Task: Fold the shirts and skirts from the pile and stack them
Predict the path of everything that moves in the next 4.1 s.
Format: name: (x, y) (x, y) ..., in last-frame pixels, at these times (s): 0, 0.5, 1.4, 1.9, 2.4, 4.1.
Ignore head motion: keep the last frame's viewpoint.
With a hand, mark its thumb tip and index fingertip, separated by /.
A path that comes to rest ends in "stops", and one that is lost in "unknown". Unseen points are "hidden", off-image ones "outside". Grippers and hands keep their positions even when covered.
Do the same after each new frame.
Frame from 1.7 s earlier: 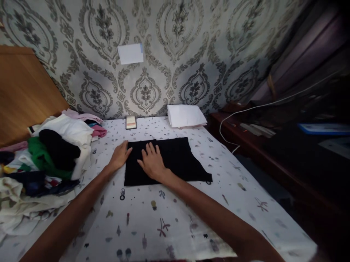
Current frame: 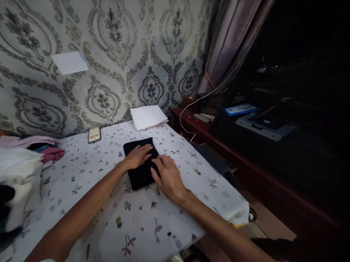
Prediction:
black folded garment: (142, 164) (142, 164) (146, 163) (145, 126) (146, 109) (137, 115)
left hand: (150, 156)/(153, 149) (153, 139)/(156, 135) (138, 171)/(137, 167) (125, 121)/(123, 119) (140, 113)/(138, 108) (41, 163)/(42, 156)
right hand: (153, 169)/(151, 160) (145, 178)/(148, 161) (139, 150)/(134, 142) (157, 119)/(156, 118) (157, 108)/(158, 106) (96, 199)/(85, 197)

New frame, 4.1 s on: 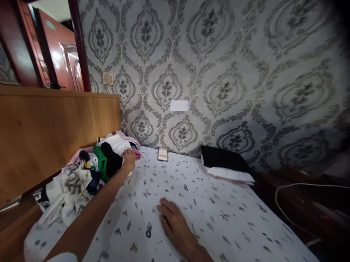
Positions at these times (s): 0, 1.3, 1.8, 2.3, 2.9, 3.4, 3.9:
black short-sleeved shirt: (112, 159) (103, 125) (183, 199) (185, 215) (183, 219) (221, 219) (200, 239)
left hand: (136, 157)/(137, 152) (101, 106)/(102, 107) (151, 185)/(150, 185) (172, 250)/(176, 234) (178, 215)/(174, 217) (160, 212)/(158, 208) (151, 177)/(151, 173)

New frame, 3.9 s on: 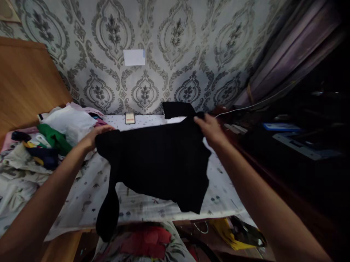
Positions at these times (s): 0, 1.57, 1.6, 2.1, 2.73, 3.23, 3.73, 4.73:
black short-sleeved shirt: (156, 162) (144, 160) (145, 161) (141, 164) (139, 160) (139, 167) (145, 171) (152, 167)
left hand: (113, 136)/(113, 133) (102, 127)/(102, 124) (103, 129)/(103, 126) (105, 140)/(101, 137) (91, 165)/(94, 157) (178, 136)/(182, 134) (188, 133)/(191, 132) (156, 148)/(156, 141)
right hand: (193, 116)/(193, 116) (174, 117)/(174, 120) (173, 117)/(172, 120) (183, 132)/(185, 132) (206, 170)/(211, 181) (198, 180)/(196, 184) unknown

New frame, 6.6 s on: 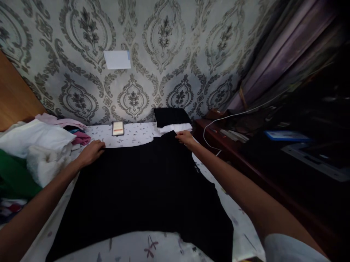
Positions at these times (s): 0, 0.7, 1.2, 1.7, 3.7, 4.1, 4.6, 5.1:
black short-sleeved shirt: (139, 191) (136, 194) (140, 193) (147, 194) (135, 179) (140, 178) stops
left hand: (103, 150)/(104, 150) (90, 169)/(93, 169) (110, 158)/(111, 156) (110, 157)/(112, 153) (85, 183)/(82, 182) (83, 180)/(82, 178) (122, 179)/(120, 165) (86, 184)/(95, 178)

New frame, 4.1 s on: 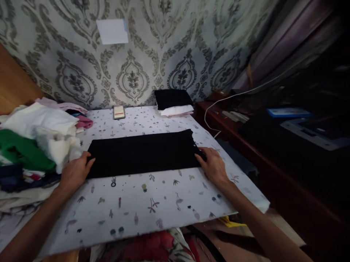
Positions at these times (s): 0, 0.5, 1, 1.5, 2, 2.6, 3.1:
black short-sleeved shirt: (143, 154) (143, 154) (143, 154) (149, 153) (149, 154) (138, 155) (132, 157)
left hand: (92, 157)/(90, 156) (126, 157)/(124, 145) (94, 161)/(102, 158) (158, 130)/(159, 130) (186, 134)/(188, 132) (169, 127)/(168, 124) (156, 131)/(154, 128)
right hand: (197, 153)/(197, 148) (170, 142)/(171, 134) (172, 140)/(172, 134) (207, 158)/(209, 158) (206, 158)/(211, 161) (178, 156)/(179, 153) (162, 165)/(156, 163)

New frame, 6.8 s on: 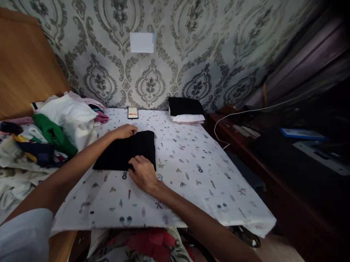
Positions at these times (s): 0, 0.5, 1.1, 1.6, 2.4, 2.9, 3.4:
black short-sleeved shirt: (127, 151) (130, 154) (132, 153) (149, 154) (136, 156) stops
left hand: (130, 134)/(134, 135) (156, 140)/(159, 140) (154, 137)/(149, 138) (163, 129)/(163, 127) (149, 148)/(154, 147) (147, 136)/(145, 136) unknown
right hand: (132, 167)/(129, 165) (133, 173)/(134, 159) (147, 163)/(154, 165) (169, 156)/(174, 154) (121, 179)/(120, 162) (138, 167)/(139, 157) (146, 159)/(151, 158)

